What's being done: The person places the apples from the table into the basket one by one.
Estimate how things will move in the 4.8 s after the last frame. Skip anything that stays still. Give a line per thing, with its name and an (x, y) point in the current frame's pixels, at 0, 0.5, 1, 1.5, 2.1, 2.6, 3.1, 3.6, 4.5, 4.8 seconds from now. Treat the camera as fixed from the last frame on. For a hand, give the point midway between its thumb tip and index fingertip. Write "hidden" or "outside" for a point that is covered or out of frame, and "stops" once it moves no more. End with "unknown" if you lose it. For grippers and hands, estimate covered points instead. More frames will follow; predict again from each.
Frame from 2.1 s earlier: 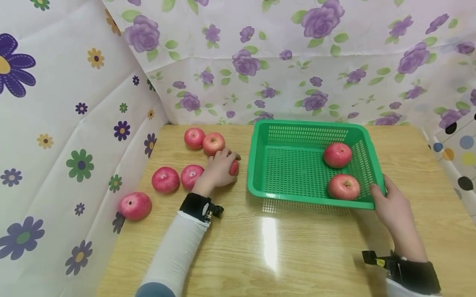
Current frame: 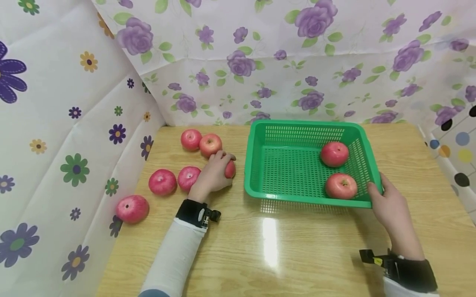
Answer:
red apple: (226, 169) (227, 166) (226, 158) (229, 151) (238, 143) (262, 140) (278, 139) (295, 140) (317, 151) (322, 155)
left hand: (230, 169) (231, 162) (230, 154) (233, 148) (245, 140) (270, 139) (286, 138) (301, 141) (320, 155) (326, 159)

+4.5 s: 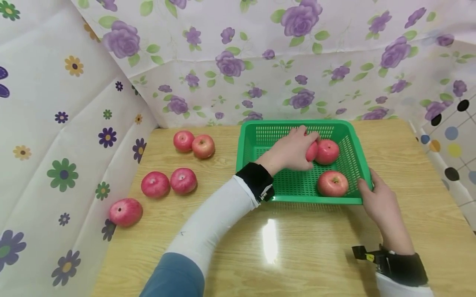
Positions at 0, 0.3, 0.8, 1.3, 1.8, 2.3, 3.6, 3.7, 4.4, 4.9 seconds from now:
red apple: (307, 150) (312, 154) (314, 156) (314, 161) (311, 166) (313, 168) (313, 169) (313, 170) (312, 168) (309, 168)
left hand: (310, 154) (316, 157) (317, 159) (315, 164) (312, 171) (313, 173) (314, 170) (314, 170) (313, 166) (310, 159)

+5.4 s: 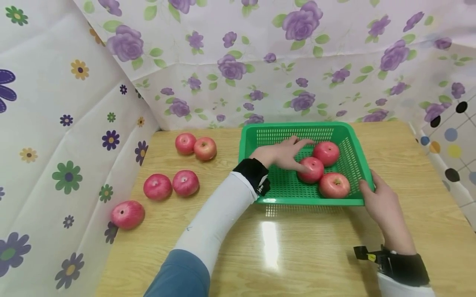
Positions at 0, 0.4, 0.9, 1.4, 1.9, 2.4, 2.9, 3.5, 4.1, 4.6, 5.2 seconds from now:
dark pink apple: (186, 183) (186, 183) (186, 183) (186, 183) (186, 183) (186, 181) (186, 182) (188, 181) (199, 174) (219, 168) (252, 165)
left hand: (308, 156) (301, 152) (274, 146) (225, 154) (197, 173) (194, 179) (195, 181) (195, 181) (205, 174) (226, 166) (259, 164)

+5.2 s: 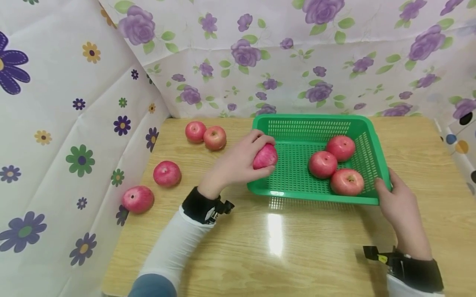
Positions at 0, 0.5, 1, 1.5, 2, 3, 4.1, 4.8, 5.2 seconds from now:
dark pink apple: (263, 158) (289, 163) (300, 165) (304, 172) (307, 178) stops
left hand: (271, 157) (294, 162) (307, 167) (312, 177) (310, 183) (316, 186) stops

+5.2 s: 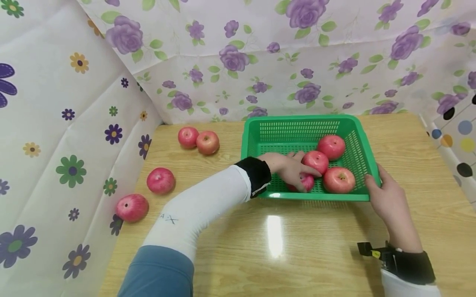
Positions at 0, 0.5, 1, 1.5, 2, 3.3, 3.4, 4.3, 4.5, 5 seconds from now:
left hand: (309, 183) (308, 179) (303, 165) (292, 162) (258, 148) (212, 140) (213, 140) (216, 145) stops

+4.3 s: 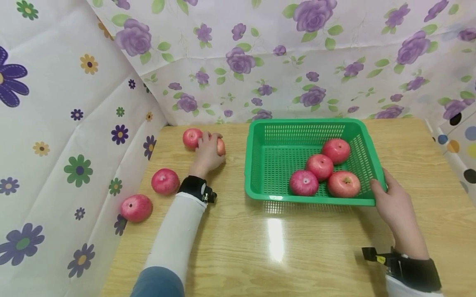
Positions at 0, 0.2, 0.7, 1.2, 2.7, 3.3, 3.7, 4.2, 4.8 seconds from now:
red-yellow apple: (215, 147) (215, 148) (215, 148) (216, 149) (219, 129) (251, 121) (273, 123) (287, 122) (299, 123)
left hand: (220, 147) (220, 148) (221, 149) (221, 149) (224, 125) (257, 118) (277, 123) (291, 123) (303, 126)

